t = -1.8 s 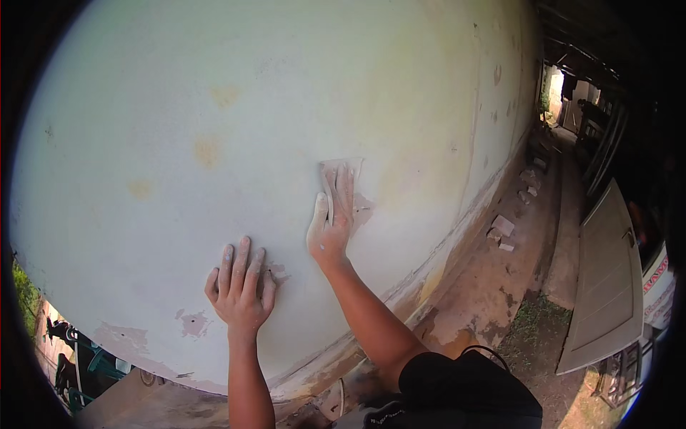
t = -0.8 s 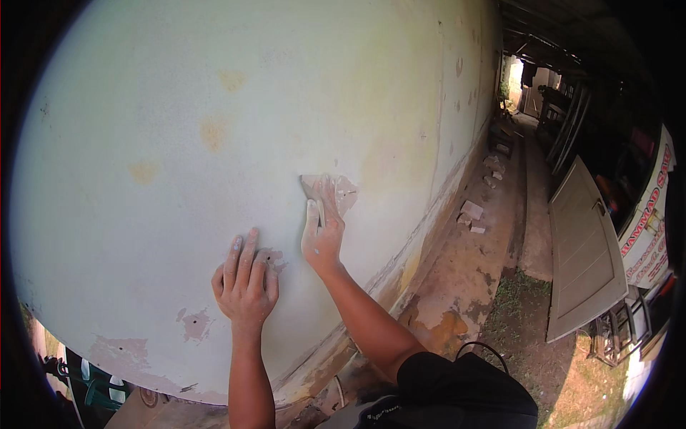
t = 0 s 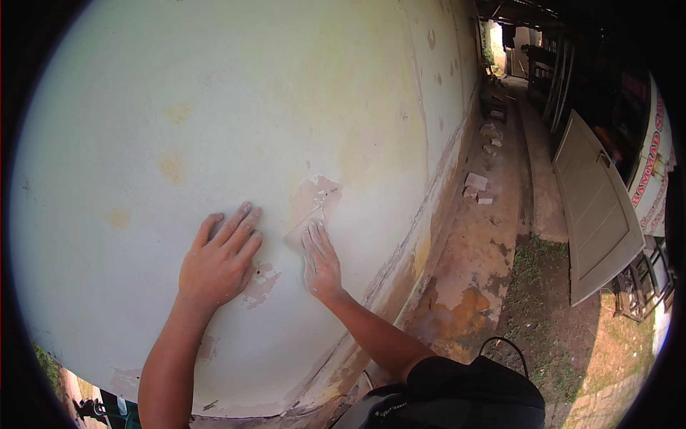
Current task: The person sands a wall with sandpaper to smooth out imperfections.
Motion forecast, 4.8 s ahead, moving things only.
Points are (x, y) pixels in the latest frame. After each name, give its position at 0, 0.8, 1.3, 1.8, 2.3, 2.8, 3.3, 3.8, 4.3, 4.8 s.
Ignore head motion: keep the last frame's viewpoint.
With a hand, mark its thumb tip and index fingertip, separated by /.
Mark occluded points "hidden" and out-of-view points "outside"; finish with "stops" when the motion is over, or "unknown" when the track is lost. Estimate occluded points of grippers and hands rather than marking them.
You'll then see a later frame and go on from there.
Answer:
sandpaper sheet: (308, 233) (321, 223) (317, 217) (302, 217) (302, 235) (333, 227) (366, 186) (378, 194) (362, 209) (358, 218)
left hand: (245, 258)/(252, 240) (264, 241)/(272, 224) (262, 234)/(269, 214) (259, 233)/(263, 214) (268, 233)/(272, 215) (274, 232)/(276, 217) (265, 229)/(269, 216) (266, 253)/(270, 233) (260, 265)/(265, 249) (266, 276)/(251, 252)
right hand: (310, 249)/(308, 228) (320, 233)/(322, 213) (312, 231)/(312, 211) (301, 239)/(299, 215) (301, 258)/(303, 236) (324, 240)/(330, 217) (360, 183)/(370, 174) (368, 199)/(378, 188) (354, 214)/(360, 195) (350, 225)/(357, 205)

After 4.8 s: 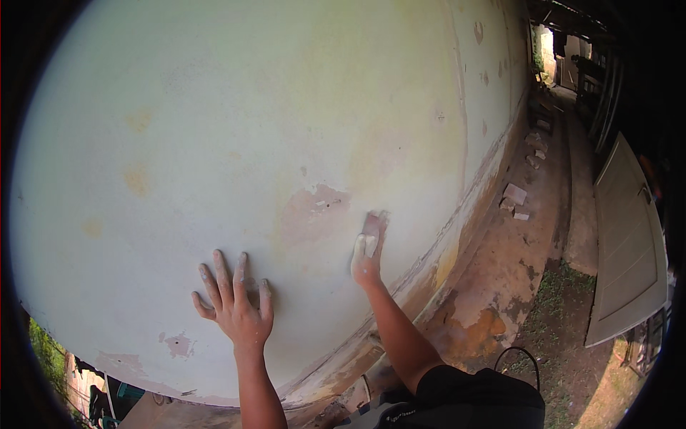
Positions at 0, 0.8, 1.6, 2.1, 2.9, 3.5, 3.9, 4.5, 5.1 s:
sandpaper sheet: (373, 228) (344, 234) (359, 223) (363, 216) (355, 211) (363, 204) (331, 250) (296, 274) (314, 265)
left hand: (254, 284)/(238, 258) (248, 287)/(243, 268) (244, 296)/(243, 281) (246, 295)/(245, 286) (247, 293)/(248, 283) (249, 298)/(250, 286) (256, 298)/(243, 280) (209, 312)/(177, 291) (220, 315)/(203, 293)
right hand: (362, 235)/(374, 213) (326, 249)/(337, 220) (355, 241)/(358, 214) (362, 231)/(362, 208) (344, 233)/(343, 210) (350, 221)/(349, 195) (331, 266)/(322, 242) (300, 291)/(287, 270) (310, 278)/(313, 259)

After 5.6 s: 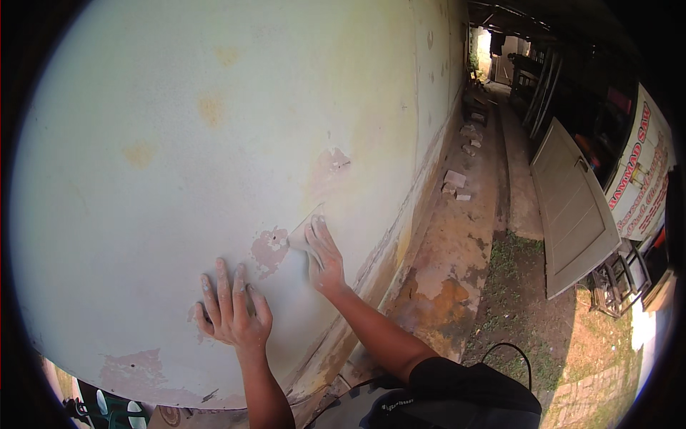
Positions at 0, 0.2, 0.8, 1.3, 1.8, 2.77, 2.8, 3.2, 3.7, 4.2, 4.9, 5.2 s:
sandpaper sheet: (310, 230) (341, 203) (295, 222) (316, 202) (268, 241) (259, 270) (263, 272) (267, 218) (305, 181) (322, 184) (253, 248) (308, 198)
left hand: (244, 288)/(239, 269) (243, 292)/(239, 273) (243, 298)/(241, 290) (193, 318)/(177, 295) (190, 316)/(179, 299) (208, 317)/(176, 295) (209, 318)/(175, 296) (229, 318)/(176, 298) (247, 325)/(183, 314) (252, 328)/(180, 317) (254, 337)/(184, 320) (255, 336)/(187, 318)
right hand: (309, 247)/(308, 225) (335, 211)/(339, 199) (288, 241)/(290, 216) (305, 207)/(313, 180) (253, 274)/(240, 245) (260, 288)/(239, 267) (266, 303)/(241, 287) (244, 248)/(235, 214) (279, 202)/(284, 170) (297, 208)/(298, 180) (242, 285)/(225, 259) (293, 223)/(286, 197)

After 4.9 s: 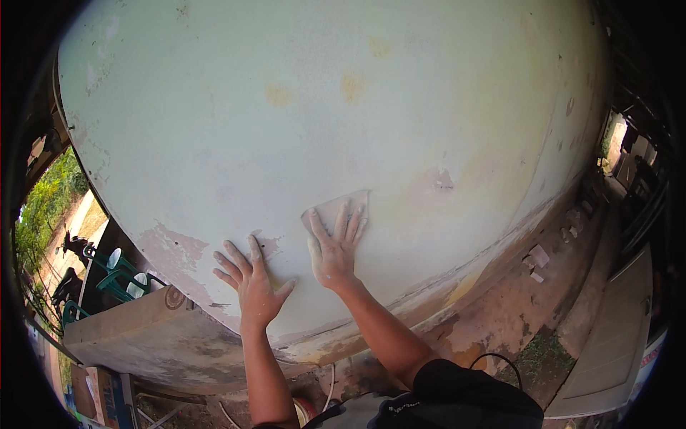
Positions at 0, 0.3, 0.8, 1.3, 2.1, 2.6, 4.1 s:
sandpaper sheet: (337, 214) (405, 199) (364, 217) (342, 234) (408, 188) (349, 205) (433, 133)
right hand: (309, 238)/(308, 210) (381, 213)/(387, 188) (349, 239)/(345, 213) (331, 256)/(321, 232) (372, 199)/(383, 171) (335, 231)/(323, 205) (401, 130)/(422, 103)

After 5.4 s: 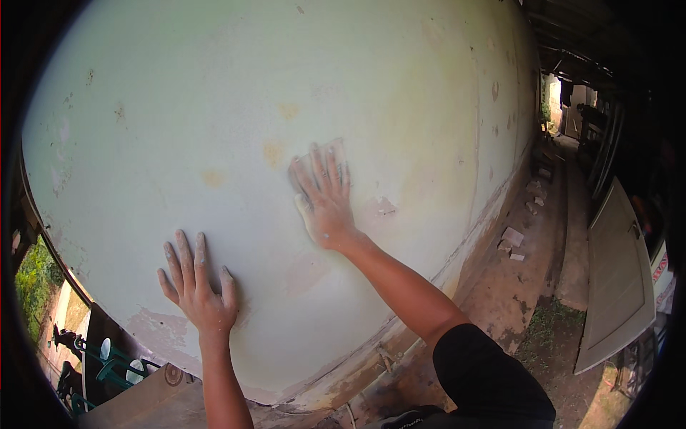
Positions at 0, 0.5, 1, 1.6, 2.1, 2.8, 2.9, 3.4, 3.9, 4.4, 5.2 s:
sandpaper sheet: (319, 169) (390, 153) (444, 191) (444, 221) (432, 223) (451, 234) (428, 230) (433, 226) (461, 218) (456, 222) (452, 215)
right hand: (297, 196)/(294, 159) (366, 160)/(378, 134) (432, 194)/(439, 177) (437, 216)/(444, 210) (422, 226)/(429, 213) (447, 228)/(451, 226) (424, 226)/(429, 220) (426, 223)/(435, 218) (455, 214)/(458, 212) (450, 217)/(456, 215) (447, 212)/(453, 210)

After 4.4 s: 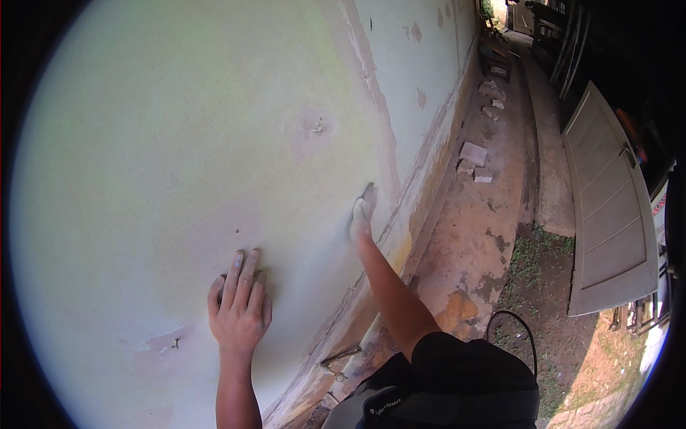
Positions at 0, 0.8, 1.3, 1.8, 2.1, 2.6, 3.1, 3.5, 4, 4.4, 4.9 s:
sandpaper sheet: (368, 198) (361, 187) (386, 188) (405, 179) (337, 200) (324, 212) (339, 224) (391, 212) (385, 211) (375, 209) (379, 210)
left hand: (255, 292)/(258, 283) (263, 283)/(265, 277) (271, 272)/(269, 256) (272, 269)/(269, 242) (275, 270)/(272, 247) (276, 268)/(274, 252) (286, 266)/(286, 258) (295, 264)/(298, 260) (305, 259)/(307, 255) (326, 255)/(337, 229) (306, 244)/(313, 226)
right hand: (356, 197)/(368, 185) (351, 188)/(362, 176) (368, 186)/(376, 174) (371, 185)/(374, 173) (324, 206)/(335, 180) (317, 218)/(328, 190) (335, 222)/(349, 204) (384, 209)/(388, 211) (379, 215)/(380, 212) (373, 213)/(375, 202) (376, 214)/(375, 210)

